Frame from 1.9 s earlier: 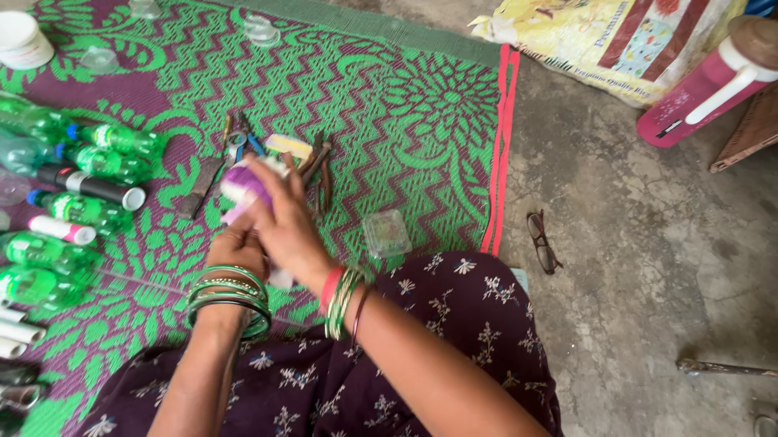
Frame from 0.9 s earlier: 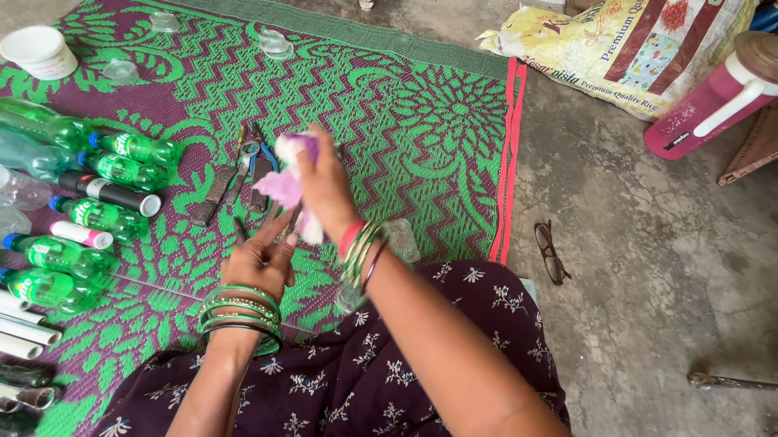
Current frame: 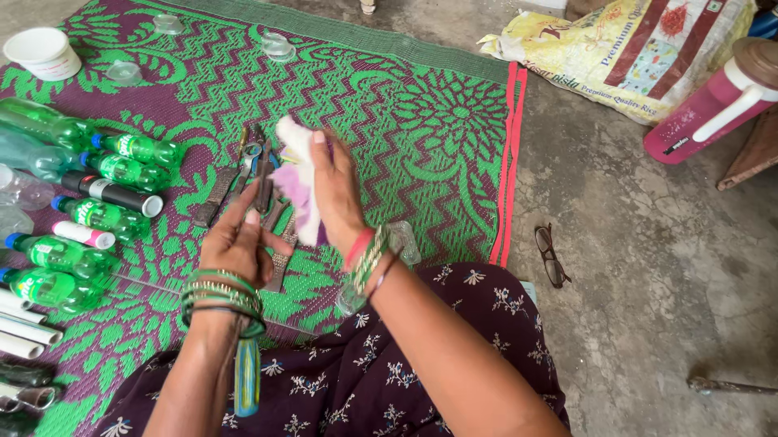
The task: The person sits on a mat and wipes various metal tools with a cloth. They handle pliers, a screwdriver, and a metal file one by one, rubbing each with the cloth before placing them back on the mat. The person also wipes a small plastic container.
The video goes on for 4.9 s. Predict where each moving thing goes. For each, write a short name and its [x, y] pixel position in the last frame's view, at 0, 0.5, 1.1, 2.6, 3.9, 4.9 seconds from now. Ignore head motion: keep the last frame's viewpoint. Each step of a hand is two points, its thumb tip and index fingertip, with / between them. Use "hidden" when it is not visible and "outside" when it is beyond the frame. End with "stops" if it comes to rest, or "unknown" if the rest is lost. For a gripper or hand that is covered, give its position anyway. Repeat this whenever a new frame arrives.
purple and white cloth: [298, 174] [278, 161] [245, 187] [250, 225] [283, 225] [262, 257]
long screwdriver with blue-yellow handle: [258, 249] [276, 251] [232, 184] [228, 179] [221, 195] [210, 177]
left hand: [254, 216]/[259, 187] [282, 230]/[287, 200] [241, 196]/[241, 173] [229, 177]/[233, 176] [197, 166]/[210, 166] [175, 139]/[197, 128]
right hand: [314, 135]/[316, 123] [293, 135]/[307, 110] [245, 193]/[254, 180] [274, 239]/[255, 204] [292, 205]/[280, 199] [274, 219]/[257, 220]

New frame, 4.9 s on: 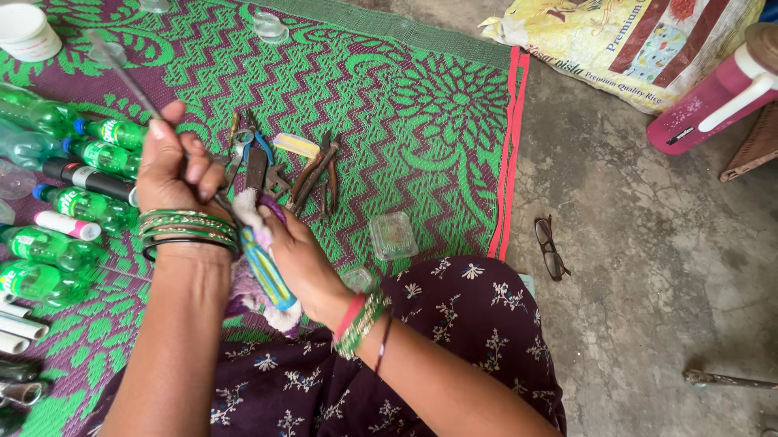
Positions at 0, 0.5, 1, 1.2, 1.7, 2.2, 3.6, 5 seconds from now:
purple and white cloth: [252, 249] [259, 228] [290, 272] [300, 207] [241, 211] [226, 216] outside outside
long screwdriver with blue-yellow handle: [192, 164] [189, 159] [213, 140] [198, 151] [193, 147] [139, 171] outside outside
left hand: [152, 123]/[175, 111] [144, 125]/[165, 109] [218, 142]/[238, 127] [219, 157]/[231, 148] [214, 160]/[224, 150] [162, 174]/[166, 160] outside outside
right hand: [263, 209]/[245, 210] [245, 246]/[250, 207] [283, 188]/[266, 213] [310, 174]/[289, 187] [243, 226]/[254, 184] [214, 210]/[211, 214] [11, 434]/outside [0, 390]/outside

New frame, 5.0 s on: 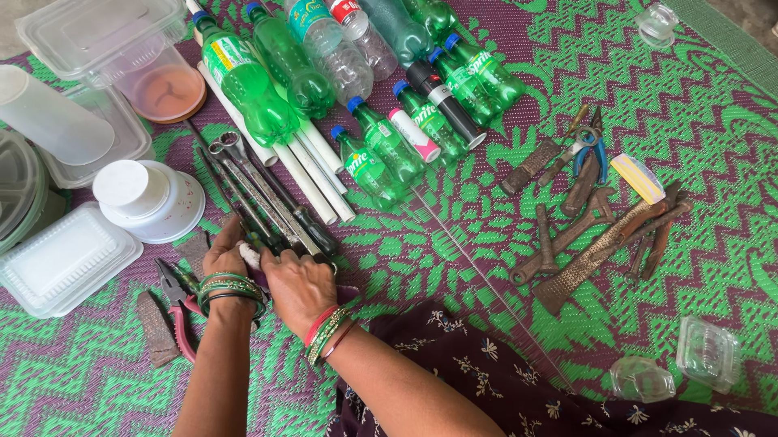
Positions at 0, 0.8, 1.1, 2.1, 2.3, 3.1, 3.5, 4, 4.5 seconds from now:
purple and white cloth: [252, 257] [272, 251] [301, 259] [588, 272] [610, 284] [638, 254] [646, 260] [622, 286] [759, 371]
long screwdriver with blue-yellow handle: [235, 199] [219, 200] [219, 200] hidden hidden hidden hidden hidden hidden
large rusty pliers: [654, 231] [654, 231] [654, 231] [654, 231] [654, 231] [654, 231] [620, 289] [585, 245] [518, 269]
long rusty metal rod tool: [632, 235] [632, 235] [632, 235] [632, 235] [632, 235] [605, 246] [593, 288] [576, 349] [576, 349]
left hand: [242, 244]/[236, 216] [249, 227]/[247, 210] [273, 225]/[268, 203] [523, 244]/[525, 232] [547, 258]/[548, 243] [574, 248]/[563, 236] [613, 292]/[600, 276] [589, 229]/[584, 244] [527, 224]/[543, 227]
right hand: [283, 280]/[270, 253] [306, 281]/[281, 233] [333, 284]/[307, 235] [590, 295]/[613, 243] [606, 299]/[641, 253] [631, 251]/[648, 244] [625, 265]/[621, 259] [611, 305]/[609, 295] [738, 391]/[745, 331]

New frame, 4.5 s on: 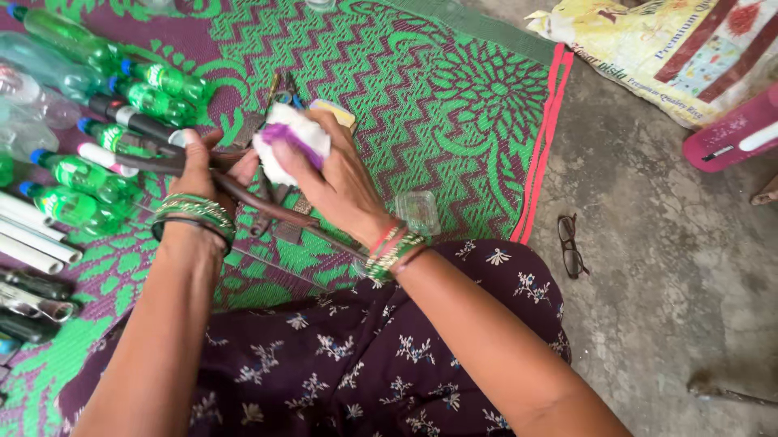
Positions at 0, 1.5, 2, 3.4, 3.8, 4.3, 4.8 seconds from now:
purple and white cloth: [289, 143] [258, 154] [233, 183] [192, 191] [247, 196] [189, 191] [233, 201]
large rusty pliers: [213, 174] [237, 161] [210, 175] [181, 202] [197, 199] [189, 197] [197, 203]
left hand: [184, 134]/[220, 137] [233, 147]/[233, 147] [205, 155]/[203, 155] [181, 186]/[182, 176] [176, 182]/[182, 177] [188, 191]/[182, 179] [179, 187]/[184, 183]
right hand: [272, 156]/[274, 125] [273, 153]/[260, 132] [244, 178]/[221, 152] [216, 186]/[173, 158] [268, 201]/[236, 168] [211, 196]/[174, 155] [258, 206]/[217, 171]

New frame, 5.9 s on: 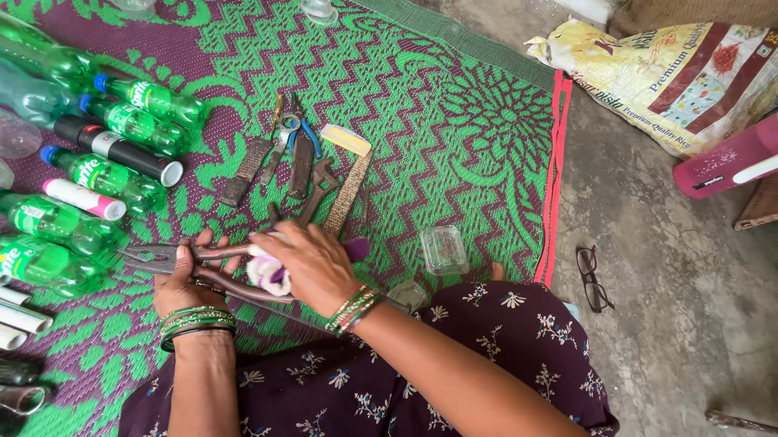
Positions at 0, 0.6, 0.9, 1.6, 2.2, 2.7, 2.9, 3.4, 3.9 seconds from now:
purple and white cloth: [270, 272] [234, 272] [231, 266] [229, 272] [228, 256] [234, 258] [247, 255] [261, 250] [283, 224]
large rusty pliers: [204, 265] [209, 264] [222, 277] [209, 275] [218, 276] [223, 272] [234, 269] [238, 251] [259, 227]
left hand: [181, 247]/[187, 239] [202, 252]/[200, 247] [208, 255]/[207, 246] [199, 253]/[203, 244] [201, 251]/[203, 247] [211, 247]/[209, 238] [225, 245]/[226, 237] [227, 230]/[225, 221] [250, 213]/[249, 204]
right hand: [281, 259]/[249, 232] [230, 296]/[211, 249] [235, 283]/[217, 244] [240, 298]/[214, 270] [236, 277]/[229, 242] [228, 269]/[234, 238] [243, 265]/[265, 246] [275, 254]/[248, 225] [292, 235]/[282, 211]

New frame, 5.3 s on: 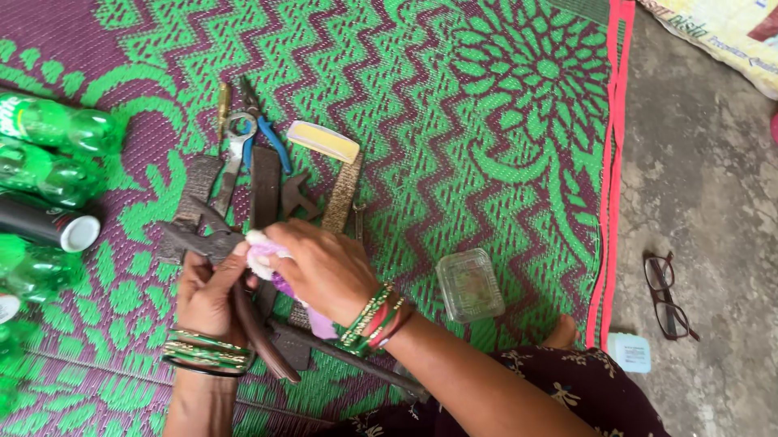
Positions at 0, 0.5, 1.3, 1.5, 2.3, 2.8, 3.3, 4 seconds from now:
purple and white cloth: [272, 261] [289, 266] [277, 267] [256, 260] [265, 263] [236, 269] [268, 273] [249, 272]
large rusty pliers: [239, 267] [239, 260] [236, 261] [227, 264] [209, 266] [243, 275] [209, 275] [234, 276]
left hand: [241, 248]/[233, 239] [248, 246]/[237, 239] [240, 249]/[225, 248] [225, 244]/[197, 263] [199, 248]/[185, 244] [241, 258]/[222, 240] [200, 257]/[179, 264] [229, 259]/[209, 250]
right hand: [274, 258]/[269, 238] [279, 238]/[285, 221] [266, 253]/[272, 223] [284, 269]/[249, 238] [296, 269]/[248, 239] [250, 273]/[224, 229] [279, 278]/[263, 250] [267, 270]/[249, 239]

